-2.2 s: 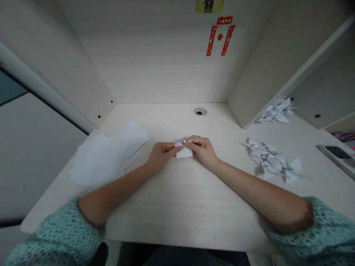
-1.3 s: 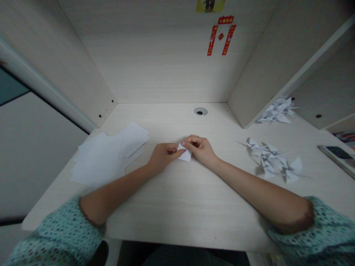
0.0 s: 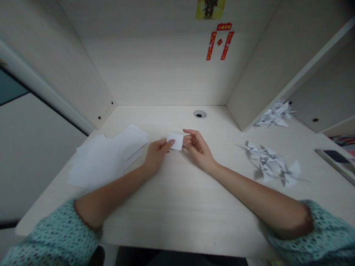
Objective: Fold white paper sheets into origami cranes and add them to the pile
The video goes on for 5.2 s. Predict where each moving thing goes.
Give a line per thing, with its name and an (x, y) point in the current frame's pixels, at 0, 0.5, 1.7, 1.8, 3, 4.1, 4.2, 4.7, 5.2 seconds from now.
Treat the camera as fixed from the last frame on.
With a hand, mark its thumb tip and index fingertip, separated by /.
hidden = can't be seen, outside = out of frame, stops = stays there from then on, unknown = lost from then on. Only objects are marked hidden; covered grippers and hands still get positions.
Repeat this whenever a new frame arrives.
small folded white origami paper: (175, 142) (176, 140) (180, 143) (181, 141) (182, 134) stops
left hand: (175, 141)/(174, 148) (173, 140)/(175, 147) (178, 145)/(179, 150) (179, 147)/(180, 142) (176, 141)/(173, 134) (177, 142)/(174, 139) stops
right hand: (185, 145)/(183, 132) (179, 150)/(177, 139) (183, 142)/(183, 146) (184, 142)/(183, 145) (184, 146)/(185, 137) (186, 142)/(186, 140) stops

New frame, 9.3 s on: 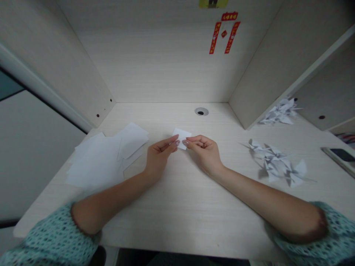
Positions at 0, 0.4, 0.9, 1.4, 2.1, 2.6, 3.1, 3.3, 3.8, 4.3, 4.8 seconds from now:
small folded white origami paper: (182, 138) (182, 138) (180, 138) (182, 139) (180, 139) (182, 143) (182, 143) (182, 144) (181, 147) (180, 144) (177, 138)
left hand: (179, 144)/(177, 137) (178, 143)/(176, 136) (179, 143)/(173, 133) (180, 144)/(179, 140) (176, 141)/(174, 133) (182, 147)/(179, 138) (180, 143)/(178, 134) (180, 143)/(177, 134) (177, 141)/(178, 137) (180, 142)/(179, 136) (174, 138)/(176, 140)
right hand: (186, 142)/(187, 141) (184, 143)/(188, 143) (184, 145)/(193, 138) (182, 146)/(186, 141) (185, 144)/(183, 136) (184, 145)/(187, 132) (184, 145)/(186, 133) (184, 146)/(184, 135) (179, 153)/(185, 139) (186, 142)/(190, 142) (182, 147)/(190, 145)

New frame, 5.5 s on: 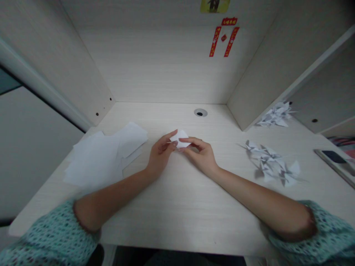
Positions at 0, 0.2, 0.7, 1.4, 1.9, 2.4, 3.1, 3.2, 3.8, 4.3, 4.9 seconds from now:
left hand: (177, 142)/(176, 131) (181, 145)/(181, 140) (179, 144)/(178, 137) (178, 143)/(178, 135) (179, 145)/(177, 137) (177, 142)/(174, 143) (178, 142)/(175, 144) (178, 142)/(175, 144) stops
right hand: (179, 150)/(180, 141) (183, 144)/(182, 142) (182, 147)/(181, 141) (181, 147)/(181, 141) (182, 145)/(180, 141) stops

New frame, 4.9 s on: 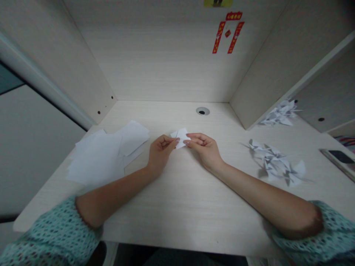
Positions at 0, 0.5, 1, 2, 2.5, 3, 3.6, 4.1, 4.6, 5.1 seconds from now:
left hand: (180, 140)/(176, 145) (183, 143)/(170, 140) (181, 140)/(172, 139) (181, 142)/(172, 132) (182, 141)/(174, 134) (178, 139)/(173, 131) (182, 144)/(173, 128) (180, 144)/(181, 138) stops
right hand: (186, 142)/(187, 136) (186, 142)/(191, 141) (187, 141)/(192, 141) (187, 141)/(190, 131) (184, 142)/(185, 145) (189, 139)/(183, 138) (188, 141)/(185, 138) stops

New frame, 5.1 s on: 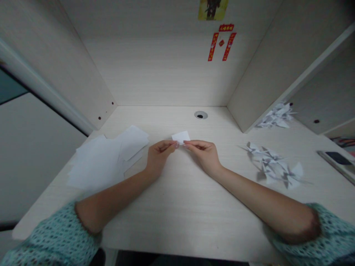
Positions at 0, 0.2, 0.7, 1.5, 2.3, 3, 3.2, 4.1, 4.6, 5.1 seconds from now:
small folded white origami paper: (181, 138) (180, 138) (179, 138) (180, 139) (179, 141) (181, 140) (182, 140) (180, 140) (184, 150) (181, 154)
left hand: (178, 145)/(177, 143) (178, 145)/(177, 143) (177, 145)/(177, 143) (178, 145)/(176, 144) (181, 147)/(171, 139) (179, 144)/(177, 136) (179, 145)/(176, 136) (177, 143)/(172, 134) (178, 148)/(175, 134) (176, 148)/(177, 139)
right hand: (184, 145)/(185, 143) (185, 146)/(185, 143) (185, 147)/(185, 142) (184, 146)/(185, 143) (184, 147)/(191, 147) (187, 144)/(194, 143) (184, 148)/(190, 138) (183, 147)/(181, 148) (184, 147)/(185, 137) (182, 150)/(181, 146)

